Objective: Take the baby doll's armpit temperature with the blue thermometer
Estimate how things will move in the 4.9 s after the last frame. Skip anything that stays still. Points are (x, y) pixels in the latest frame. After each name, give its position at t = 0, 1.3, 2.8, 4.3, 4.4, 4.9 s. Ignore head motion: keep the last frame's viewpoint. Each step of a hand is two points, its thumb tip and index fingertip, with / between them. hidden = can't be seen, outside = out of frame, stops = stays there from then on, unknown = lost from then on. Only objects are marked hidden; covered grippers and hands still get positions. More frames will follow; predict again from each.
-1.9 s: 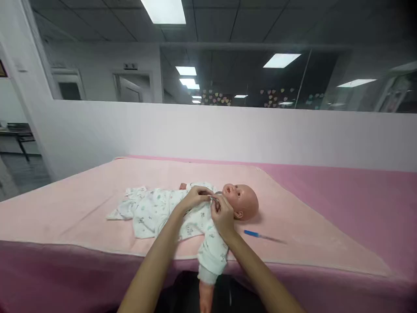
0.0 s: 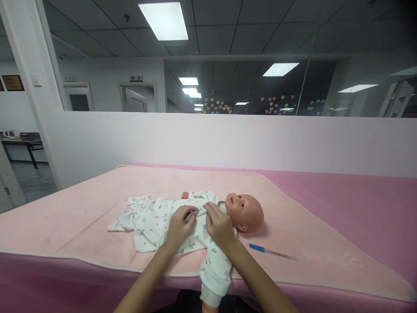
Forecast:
left hand: (193, 214)/(197, 212) (196, 218)/(199, 216) (195, 217)/(197, 218) (182, 226)/(185, 218) stops
right hand: (209, 213)/(201, 208) (203, 214)/(197, 216) (203, 213)/(199, 215) (188, 220)/(189, 221) stops

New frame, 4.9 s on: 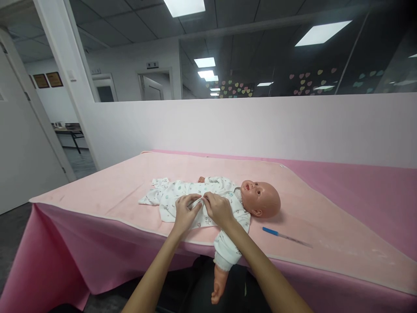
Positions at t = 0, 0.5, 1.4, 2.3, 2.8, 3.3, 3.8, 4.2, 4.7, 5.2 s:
left hand: (200, 203)/(201, 198) (202, 204)/(203, 200) (202, 205)/(203, 203) (202, 205)/(200, 196) (200, 205)/(200, 197) (201, 206)/(200, 199) (198, 205)/(199, 199) (201, 204)/(202, 199) (197, 201)/(196, 198) (195, 200)/(191, 204)

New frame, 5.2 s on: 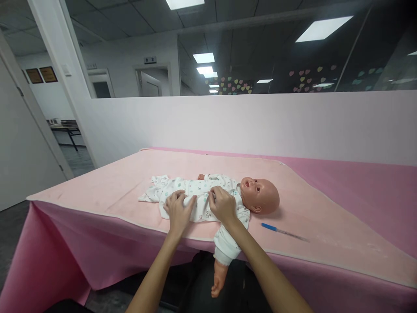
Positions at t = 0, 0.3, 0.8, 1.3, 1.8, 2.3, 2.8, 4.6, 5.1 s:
blue thermometer: (283, 231) (283, 231) (283, 231) (283, 231) (285, 224) (294, 189) (308, 133) (278, 181) (304, 180)
left hand: (195, 197)/(191, 201) (196, 200)/(195, 199) (186, 199)/(187, 191) (196, 202)/(198, 194) (195, 201)/(196, 193) stops
right hand: (212, 193)/(211, 196) (213, 192)/(212, 195) (242, 206)/(238, 203) (295, 231)/(295, 237) (273, 216)/(279, 228) unknown

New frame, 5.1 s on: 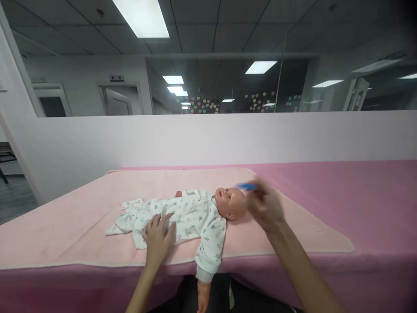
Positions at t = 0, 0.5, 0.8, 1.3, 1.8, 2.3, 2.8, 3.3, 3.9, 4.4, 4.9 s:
blue thermometer: (254, 188) (244, 229) stops
left hand: (172, 221)/(173, 213) (173, 223)/(174, 213) (201, 206)/(204, 198) (207, 206)/(208, 202) (206, 204)/(209, 201) (205, 204)/(207, 202) (205, 205)/(205, 205) (201, 209)/(203, 207) (193, 210)/(196, 211) (193, 206)/(194, 204) (195, 210)/(196, 207)
right hand: (222, 196)/(220, 216) (242, 216)/(241, 226) (256, 213)/(255, 220) (211, 205)/(203, 198) (212, 205)/(206, 198) (212, 203)/(207, 195) (212, 203)/(206, 202) (214, 203)/(211, 199) stops

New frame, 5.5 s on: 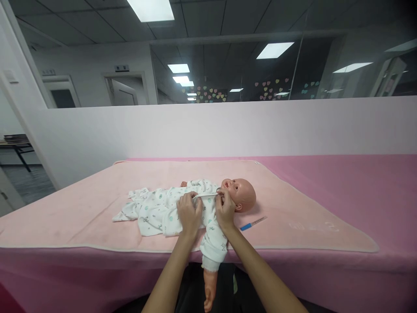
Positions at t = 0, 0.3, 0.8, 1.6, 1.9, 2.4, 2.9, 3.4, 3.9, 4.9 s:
left hand: (198, 198)/(198, 197) (194, 197)/(195, 193) (185, 201)/(191, 200) (178, 206)/(183, 207) (180, 205)/(183, 206) (182, 205)/(184, 204) (182, 202)/(183, 200) (184, 207)/(187, 203) (183, 208)/(185, 207) (173, 208)/(177, 201)

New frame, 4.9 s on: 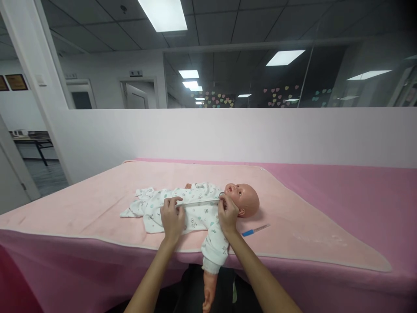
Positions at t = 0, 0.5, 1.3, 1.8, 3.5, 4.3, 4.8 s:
blue thermometer: (255, 230) (255, 230) (249, 195) hidden hidden hidden hidden
left hand: (178, 207)/(182, 201) (206, 195)/(214, 194) (211, 174)/(207, 175) (214, 178)/(210, 178) (201, 181)/(196, 189) stops
right hand: (223, 200)/(218, 199) (259, 222)/(251, 219) (268, 194)/(264, 194) (212, 182)/(213, 180) unknown

